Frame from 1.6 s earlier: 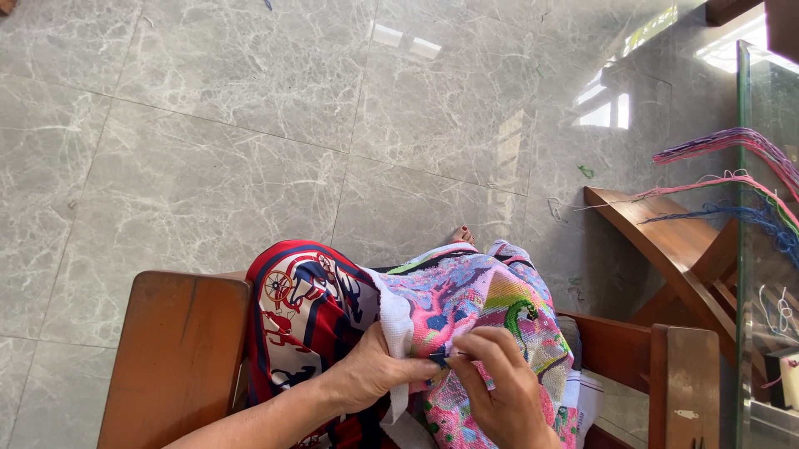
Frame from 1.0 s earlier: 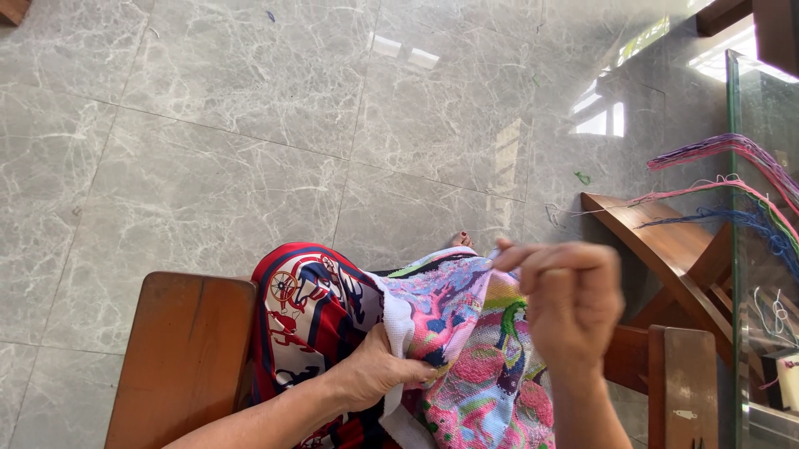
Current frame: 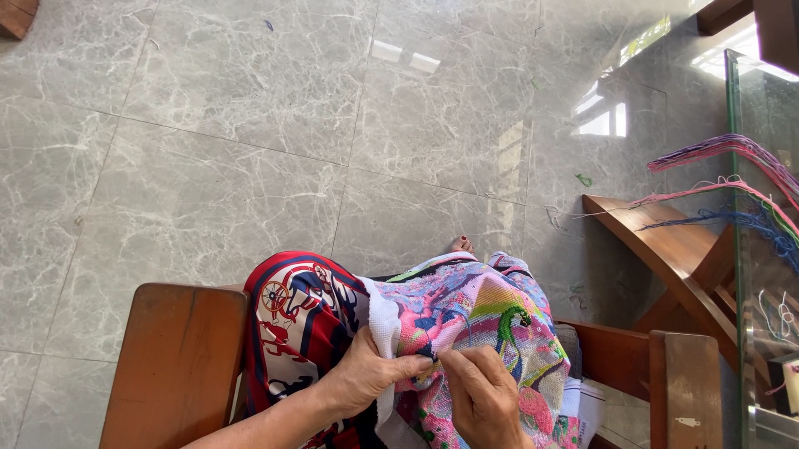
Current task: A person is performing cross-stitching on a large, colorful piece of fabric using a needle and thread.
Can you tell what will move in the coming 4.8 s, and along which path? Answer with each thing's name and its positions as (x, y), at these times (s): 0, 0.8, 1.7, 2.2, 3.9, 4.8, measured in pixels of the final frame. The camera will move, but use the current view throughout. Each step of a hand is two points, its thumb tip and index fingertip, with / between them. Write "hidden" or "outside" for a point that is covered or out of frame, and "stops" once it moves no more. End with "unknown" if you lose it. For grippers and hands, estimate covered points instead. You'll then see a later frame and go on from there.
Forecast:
needle with dark thread: (437, 358) (437, 359) (432, 357) (431, 358) (450, 375) (448, 380)
left hand: (433, 359)/(419, 346) (437, 365)/(431, 350) (428, 357)/(433, 337) (428, 359)/(428, 333) (439, 385)/(432, 352) (443, 390)/(441, 374)
right hand: (449, 365)/(444, 350) (450, 364)/(440, 355) (444, 360)/(436, 358) (439, 359)/(437, 356) (466, 388)/(461, 382) (453, 384)/(452, 384)

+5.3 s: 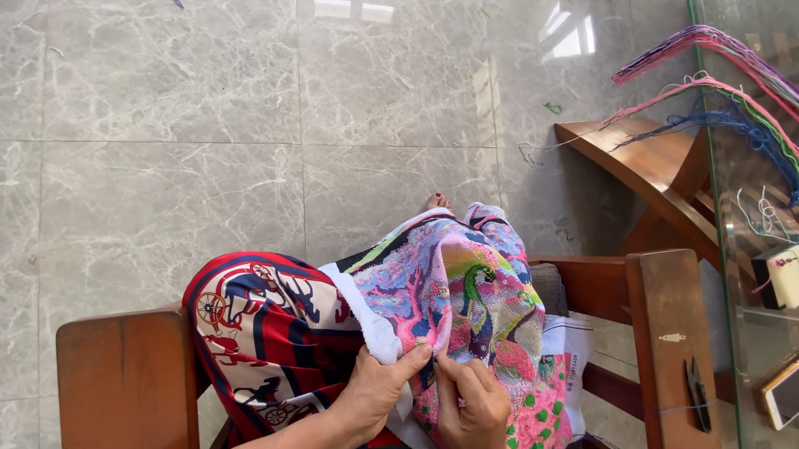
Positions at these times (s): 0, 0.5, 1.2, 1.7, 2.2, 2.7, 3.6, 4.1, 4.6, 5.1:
colorful cross-stitch fabric: (456, 319) (452, 319) (448, 316) (435, 297) (437, 297) (443, 307) (451, 312) stops
needle with dark thread: (434, 357) (425, 362) (412, 362) (391, 350) (392, 353) (411, 357) (425, 355) stops
left hand: (429, 346)/(414, 337) (419, 349)/(426, 344) (417, 360)/(418, 351) (388, 352)/(389, 325) (393, 353)/(393, 324) (406, 349)/(402, 340) (421, 355)/(414, 322) (422, 352)/(414, 329) (424, 353)/(414, 325) (419, 349)/(410, 322)
right hand: (436, 365)/(438, 358) (427, 370)/(429, 361) (413, 369)/(419, 361) (397, 353)/(396, 316) (395, 360)/(397, 318) (412, 367)/(414, 367) (429, 365)/(429, 364) stops

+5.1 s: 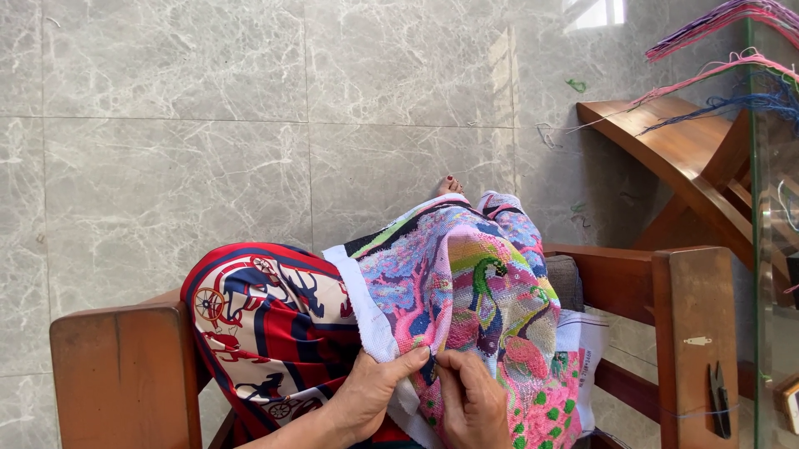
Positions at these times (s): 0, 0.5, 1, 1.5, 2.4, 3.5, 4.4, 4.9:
colorful cross-stitch fabric: (459, 312) (457, 313) (458, 314) (457, 314) (444, 290) stops
needle with dark thread: (433, 355) (429, 355) (423, 357) (422, 355) (398, 328) (405, 339) stops
left hand: (426, 349)/(417, 318) (422, 346)/(412, 310) (418, 352)/(408, 337) (414, 348)/(404, 335) (406, 363)/(405, 336) (403, 348)/(402, 316) (402, 347)/(397, 330) (399, 339)/(402, 325)
right hand: (438, 368)/(436, 360) (434, 367)/(430, 358) (431, 367)/(425, 359) (427, 364)/(429, 360) (400, 314)/(403, 322) (418, 345)/(408, 331) (416, 348)/(407, 337) (418, 343)/(407, 339)

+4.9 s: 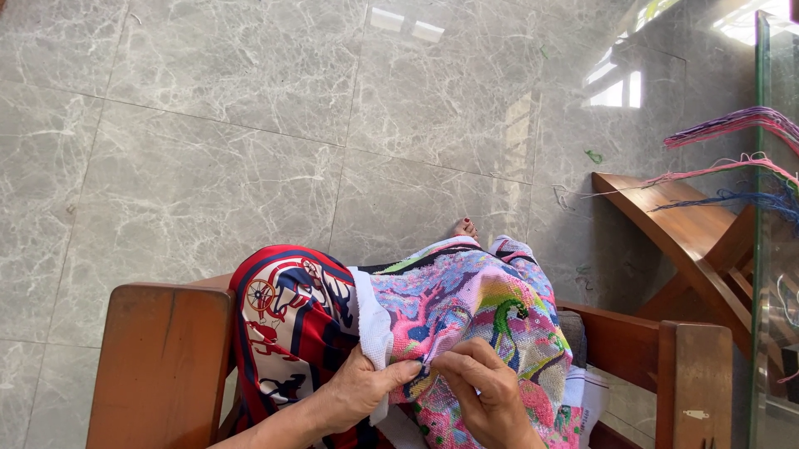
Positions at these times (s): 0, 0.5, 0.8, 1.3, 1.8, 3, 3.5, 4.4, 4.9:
left hand: (422, 361)/(424, 348) (426, 363)/(421, 347) (436, 381)/(430, 350) (431, 376)/(428, 349) (432, 380)/(430, 348) (435, 382)/(431, 349) (428, 367)/(423, 364) (432, 381)/(424, 363) (433, 385)/(424, 363)
right hand: (444, 367)/(433, 361) (440, 368)/(438, 366) (441, 369)/(442, 365) (489, 424)/(493, 439) (479, 422)/(491, 431) (445, 376)/(440, 366) (446, 369)/(439, 366) (451, 365)/(448, 365) (441, 376)/(439, 365)

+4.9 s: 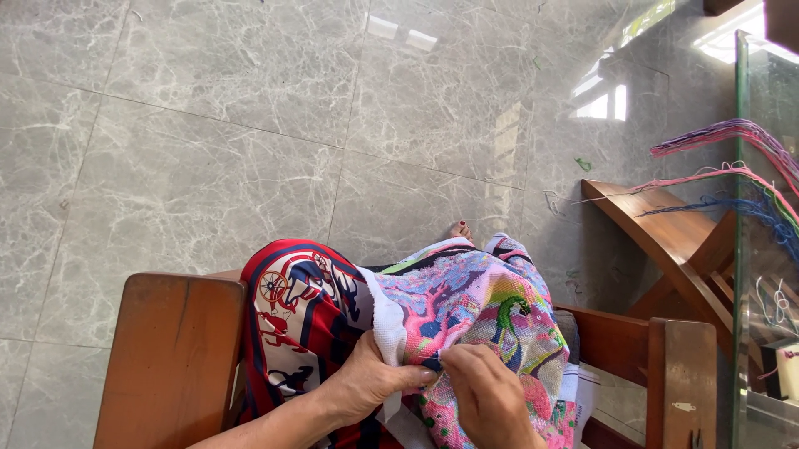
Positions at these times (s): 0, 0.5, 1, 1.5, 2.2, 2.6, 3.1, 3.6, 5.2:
needle with dark thread: (438, 358) (411, 360) (495, 300) (437, 351) (436, 350) (436, 349) (435, 348) (432, 351) (424, 367)
left hand: (438, 376)/(429, 355) (434, 377)/(418, 365) (427, 359)/(423, 317) (433, 356)/(426, 339) (434, 358)/(425, 344) (435, 358)/(431, 335) (430, 348)/(434, 334) (426, 348)/(432, 332) (435, 378)/(429, 357)
right hand: (447, 366)/(445, 355) (432, 347)/(431, 350) (531, 310)/(524, 305) (446, 360)/(444, 347) (447, 358)/(442, 350) (445, 357)/(440, 349) (446, 352)/(441, 350) (443, 352)/(437, 350) (439, 372)/(431, 359)

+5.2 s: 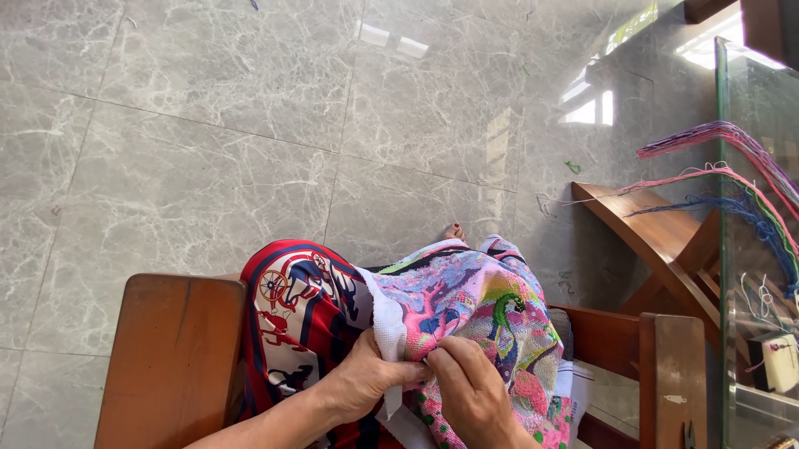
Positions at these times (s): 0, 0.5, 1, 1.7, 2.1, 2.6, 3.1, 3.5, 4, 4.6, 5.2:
colorful cross-stitch fabric: (469, 327) (469, 332) (470, 334) (471, 328) (469, 329) (475, 340) (477, 344) (473, 341) (472, 334) (469, 319) (463, 321)
needle with dark thread: (424, 360) hidden hidden (441, 364) (442, 366) (458, 377) (467, 385) (457, 383) (440, 378) (421, 352) (515, 264)
left hand: (435, 372)/(428, 352) (428, 370)/(426, 325) (433, 372)/(429, 331) (437, 374)/(434, 352) (435, 375)/(432, 357) (449, 366)/(435, 339) (452, 381)/(449, 381) (442, 385)/(436, 381) (426, 355)/(421, 349) (425, 382)/(418, 364) (428, 377)/(430, 335)

